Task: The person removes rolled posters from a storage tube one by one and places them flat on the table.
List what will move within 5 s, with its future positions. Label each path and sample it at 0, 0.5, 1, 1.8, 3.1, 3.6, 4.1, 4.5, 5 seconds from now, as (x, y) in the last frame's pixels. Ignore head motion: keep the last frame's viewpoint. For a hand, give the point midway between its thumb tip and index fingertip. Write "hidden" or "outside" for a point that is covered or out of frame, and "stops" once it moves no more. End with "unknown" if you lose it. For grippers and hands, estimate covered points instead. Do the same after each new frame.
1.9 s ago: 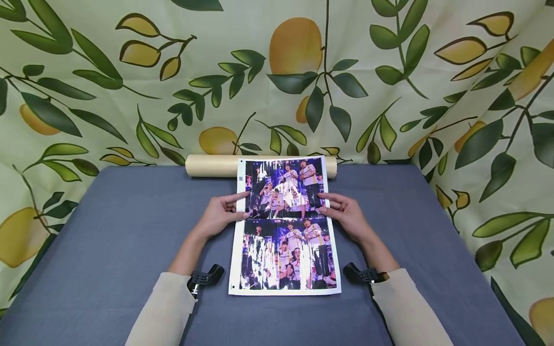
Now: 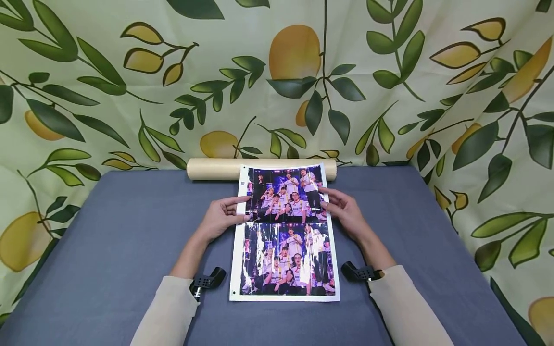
group photo poster with white border: (284, 223) (286, 223) (287, 228) (283, 229) (282, 231) (283, 233) (284, 236) stops
left hand: (250, 209) (249, 199) (251, 199) (248, 197) (248, 197) (249, 187) stops
right hand: (324, 198) (322, 195) (321, 195) (320, 197) (321, 186) (321, 185) (320, 186) (319, 187) (318, 190)

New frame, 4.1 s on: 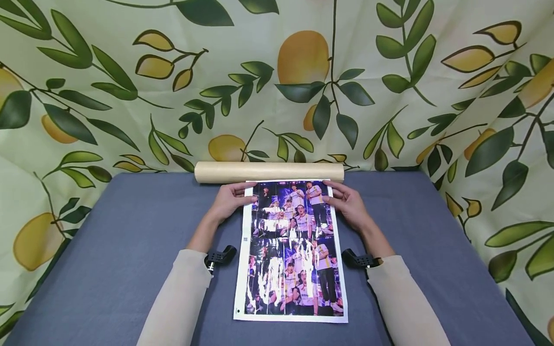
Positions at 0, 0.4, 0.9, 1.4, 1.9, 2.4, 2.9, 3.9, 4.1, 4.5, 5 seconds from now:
group photo poster with white border: (290, 240) (289, 241) (287, 241) (289, 241) (288, 246) (288, 241) (289, 227) (288, 216) stops
left hand: (258, 192) (258, 194) (257, 194) (254, 201) (251, 217) (255, 217) (256, 209) (257, 202) (258, 201) (256, 200) (236, 185)
right hand: (328, 190) (326, 192) (325, 194) (325, 202) (321, 227) (323, 227) (321, 214) (317, 203) (317, 202) (326, 195) (346, 177)

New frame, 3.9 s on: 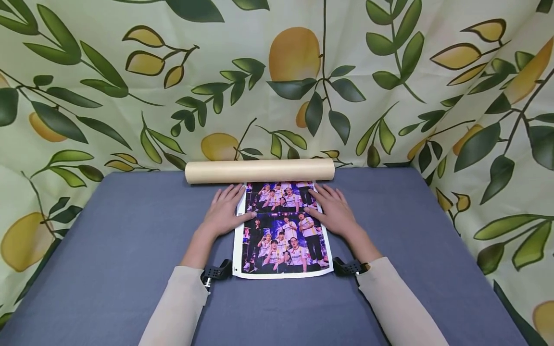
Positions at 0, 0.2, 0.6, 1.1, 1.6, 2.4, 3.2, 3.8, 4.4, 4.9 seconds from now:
red glossy poster with white back: hidden hidden hidden hidden hidden hidden hidden (338, 174) (349, 174) (355, 173)
left hand: (251, 200) (252, 198) (250, 198) (230, 183) (237, 170) (249, 170) stops
right hand: (310, 200) (310, 199) (320, 192) (338, 174) (335, 171) (331, 174) (334, 177) (342, 174) (366, 171) (371, 166)

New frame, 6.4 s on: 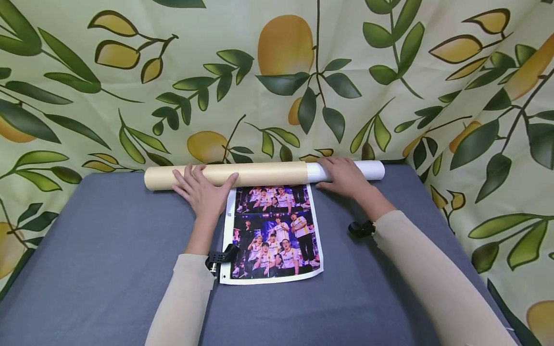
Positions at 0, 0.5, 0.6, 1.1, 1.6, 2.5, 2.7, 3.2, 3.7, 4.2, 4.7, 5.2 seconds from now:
cardboard storage tube: (227, 175) (224, 177) (223, 177) (218, 177) (213, 178) (200, 178) (208, 177) (244, 174) (257, 172) stops
red glossy poster with white back: (345, 171) (343, 173) (343, 174) (354, 175) (356, 174) (353, 166) (350, 166) (349, 170) (336, 179) (323, 181) (309, 186) (298, 170)
left hand: (222, 172) (245, 174) (244, 174) (240, 175) (235, 175) (223, 174) (230, 172) (265, 167) (262, 161) (282, 180) (285, 202) (275, 201)
right hand: (322, 173) (311, 173) (312, 174) (340, 174) (324, 175) (341, 164) (340, 164) (338, 169) (322, 180) (305, 191) (294, 196) (304, 176)

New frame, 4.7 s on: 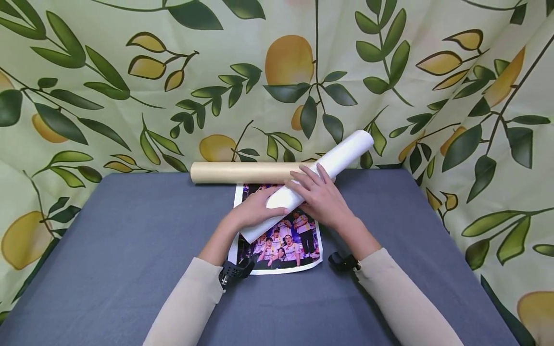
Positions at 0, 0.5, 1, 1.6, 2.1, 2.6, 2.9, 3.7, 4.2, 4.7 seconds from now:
red glossy poster with white back: (310, 185) (300, 169) (308, 170) (307, 178) (300, 180) (295, 177) (289, 182) (286, 181) (283, 182) (281, 183)
left hand: (288, 199) (279, 198) (280, 199) (281, 200) (277, 203) (265, 192) (265, 195) (258, 190) (248, 183) (231, 184)
right hand: (296, 194) (306, 174) (315, 176) (318, 184) (315, 191) (315, 192) (315, 193) (316, 193) (317, 193) (320, 191)

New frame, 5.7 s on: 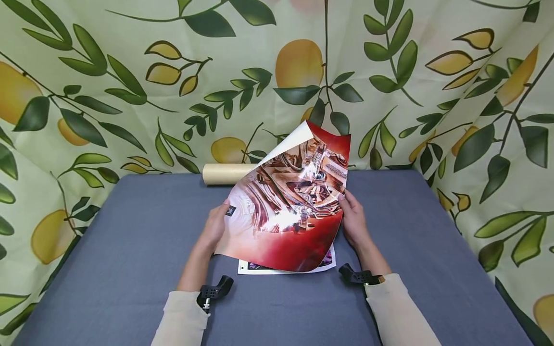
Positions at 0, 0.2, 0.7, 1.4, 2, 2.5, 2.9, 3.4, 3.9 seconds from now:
red glossy poster with white back: (289, 200) (292, 204) (295, 207) (298, 210) (290, 211) (290, 214) (288, 218) stops
left hand: (231, 204) (237, 213) (243, 212) (249, 208) (238, 204) (237, 199) (250, 212) stops
right hand: (343, 190) (348, 191) (349, 194) (346, 195) (341, 198) (343, 193) (336, 202) (332, 208) (331, 208)

